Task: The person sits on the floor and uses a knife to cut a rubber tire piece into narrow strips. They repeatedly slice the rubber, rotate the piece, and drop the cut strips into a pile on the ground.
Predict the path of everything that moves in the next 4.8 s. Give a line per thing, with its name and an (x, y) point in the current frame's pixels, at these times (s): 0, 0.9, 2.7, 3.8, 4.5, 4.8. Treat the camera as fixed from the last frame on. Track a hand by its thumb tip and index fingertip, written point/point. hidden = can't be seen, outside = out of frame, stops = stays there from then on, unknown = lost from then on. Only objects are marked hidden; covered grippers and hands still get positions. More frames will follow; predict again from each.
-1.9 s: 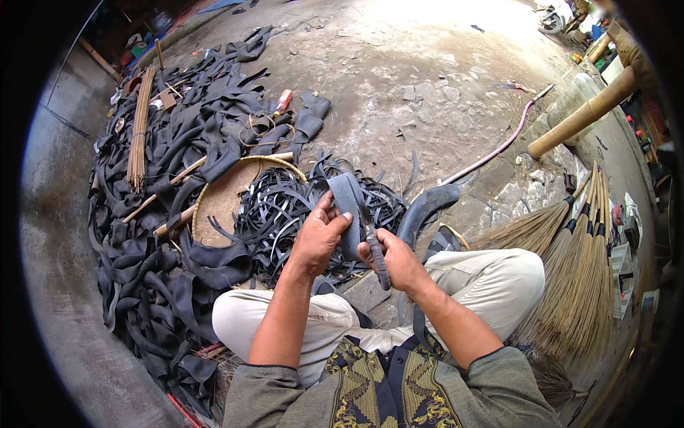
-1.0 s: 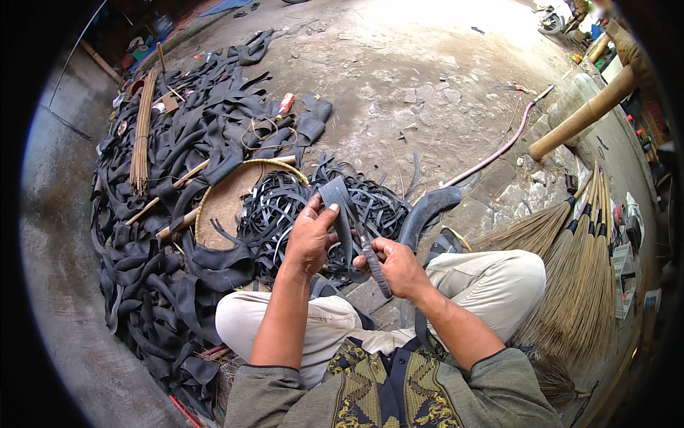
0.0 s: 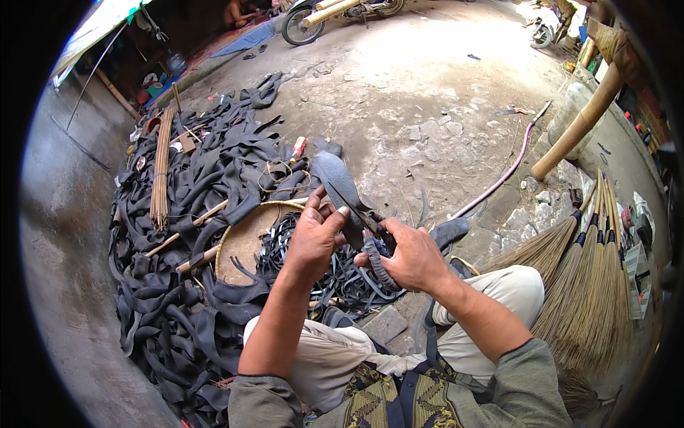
large scissors with wrapped handles: (370, 234) (377, 239) (370, 247) (378, 242) (471, 191) (429, 210)
flat dark rubber band piece: (339, 190) (348, 197) (353, 235) (357, 241) (412, 234) (360, 227)
left hand: (345, 208)/(334, 186) (355, 213)/(351, 194) (351, 228)/(343, 208) (357, 237)/(354, 219) (386, 264)/(386, 267) (354, 232)/(360, 224)
right hand: (355, 262)/(384, 240) (366, 268)/(392, 250) (358, 271)/(386, 261) (365, 258)/(374, 257) (445, 195)/(453, 191) (418, 212)/(414, 220)

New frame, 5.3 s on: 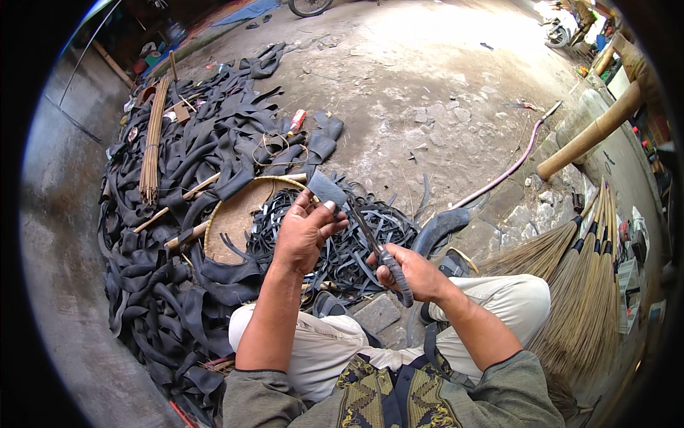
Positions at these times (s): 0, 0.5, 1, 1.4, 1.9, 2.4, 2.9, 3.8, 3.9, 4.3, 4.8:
flat dark rubber band piece: (329, 194) (347, 203) (357, 207) (352, 204) (349, 203) (350, 203) (355, 209) (357, 207) (353, 206) (358, 207) (352, 203)
left hand: (332, 204)/(327, 187) (356, 218)/(352, 202) (365, 230)/(364, 209) (354, 216)/(352, 195) (349, 210)/(347, 194) (351, 210)/(354, 196) (359, 222)/(359, 205) (356, 217)/(352, 196) (350, 212)/(347, 189) (362, 222)/(360, 197) (355, 216)/(345, 196)

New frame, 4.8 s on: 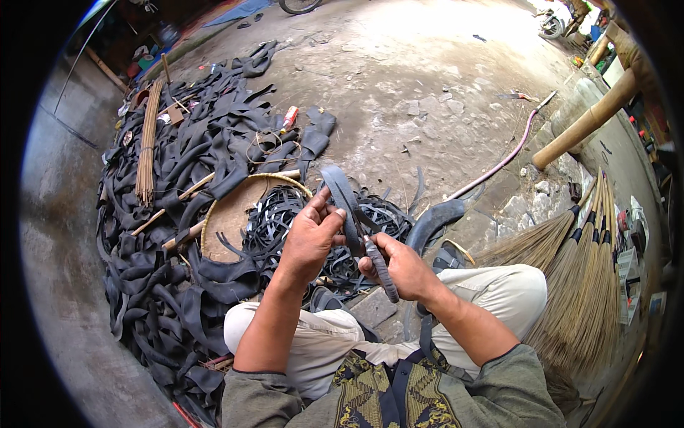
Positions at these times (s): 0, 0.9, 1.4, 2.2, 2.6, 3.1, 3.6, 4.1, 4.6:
flat dark rubber band piece: (341, 196) (339, 195) (342, 199) (340, 195) (340, 195) (343, 198) (348, 210) (353, 215) (353, 220)
left hand: (343, 209)/(334, 190) (339, 204)/(339, 185) (343, 207)/(336, 188) (345, 210)/(349, 195) (338, 204)/(336, 187) (344, 210)/(344, 188) (350, 212)/(340, 188) (353, 220)/(350, 195) (360, 230)/(365, 225)
right hand: (355, 265)/(365, 249) (354, 267)/(363, 261) (355, 266)/(364, 259) (356, 262)/(363, 259) (357, 267)/(367, 262) (357, 264)/(367, 262) (357, 260)/(366, 257) (360, 253)/(368, 256) (361, 252)/(368, 259)

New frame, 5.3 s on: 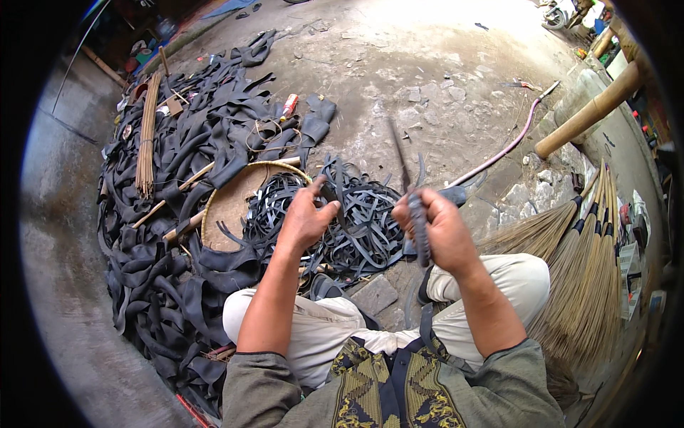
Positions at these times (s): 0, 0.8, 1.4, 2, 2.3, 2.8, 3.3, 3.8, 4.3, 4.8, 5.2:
large scissors with wrapped handles: (411, 193) (585, 177) (568, 196) (569, 198) (532, 156) (502, 143) (529, 167) (483, 202) (454, 277) (444, 296) (451, 289)
wide curved rubber inner tube section: (449, 198) (449, 198) (449, 198) (437, 153) (448, 113) (556, 125) (496, 179) (460, 203) (407, 176) (427, 214) (432, 213)
left hand: (333, 203)/(323, 181) (393, 246)/(395, 253) (401, 250)/(405, 263) (395, 139)/(387, 134) (348, 55)/(347, 46) (355, 15)/(350, 1) (419, 151)/(425, 151) (449, 164)/(453, 169) (404, 181)/(416, 194) (426, 212)/(433, 227) (433, 215)/(442, 222)
right hand: (398, 207)/(398, 204) (570, 182)/(562, 181) (551, 201)/(552, 200) (552, 204)/(552, 204) (510, 179)/(524, 175) (480, 173)/(500, 169) (521, 173)/(506, 183) (463, 224)/(471, 220) (453, 290)/(429, 292) (454, 311)/(422, 309) (461, 297)/(430, 300)

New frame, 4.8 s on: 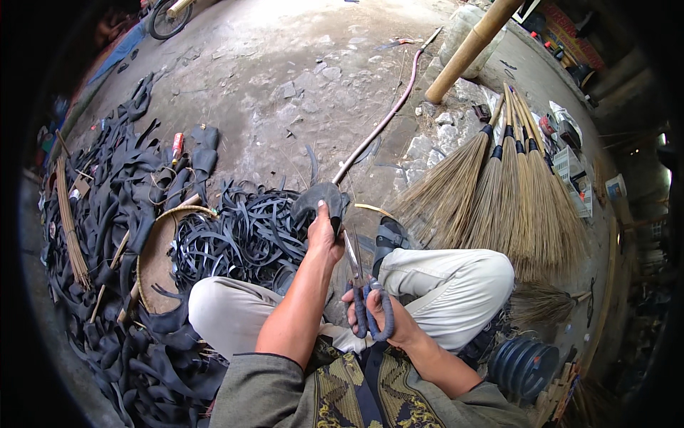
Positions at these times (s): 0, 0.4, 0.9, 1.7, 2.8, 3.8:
large scissors with wrapped handles: (359, 280) (363, 271) (365, 260) (379, 309) (369, 296) (367, 283)
wide curved rubber inner tube section: (323, 203) (329, 200) (322, 181) (320, 187) (336, 168) (344, 172)
left hand: (321, 202)/(333, 213) (328, 202)/(342, 204) (321, 192)/(332, 191) (281, 150)/(324, 158) (314, 135)/(342, 163) (311, 145)/(343, 155)
right hand: (373, 292)/(346, 300) (374, 276)/(349, 288) (376, 268)/(347, 276) (370, 337)/(367, 319) (361, 327)/(358, 305) (361, 319)/(359, 301)

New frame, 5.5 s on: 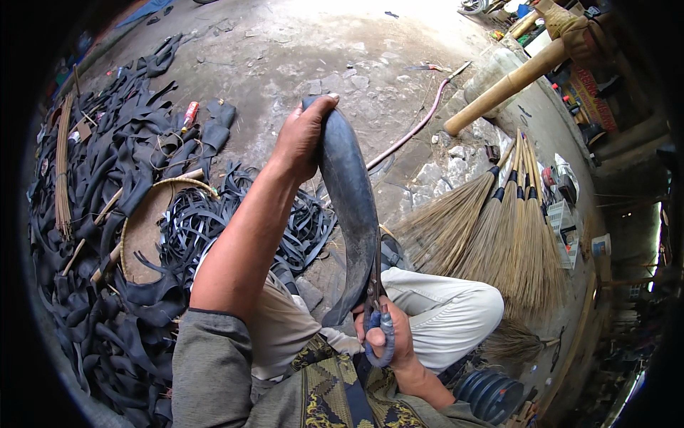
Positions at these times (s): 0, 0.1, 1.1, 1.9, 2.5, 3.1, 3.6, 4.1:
large scissors with wrapped handles: (375, 291) (376, 291) (374, 294) (374, 288) (381, 278) (394, 270) (402, 263) (402, 256)
wide curved rubber inner tube section: (352, 198) (352, 198) (353, 218) (359, 222) (367, 228) (377, 235) (382, 242) (381, 245)
left hand: (334, 96)/(335, 108) (333, 96)/(335, 108) (360, 123)/(362, 126) (385, 148)/(390, 141) (382, 147)/(402, 154) (386, 151)/(411, 164) (391, 158)/(417, 175) (390, 166)/(415, 194)
right hand: (370, 335)/(361, 315) (373, 334)/(359, 315) (367, 338)/(352, 308) (360, 336)/(363, 311) (361, 321)/(373, 307) (373, 311)/(380, 301) (381, 296)/(382, 285) (381, 280)/(387, 263)

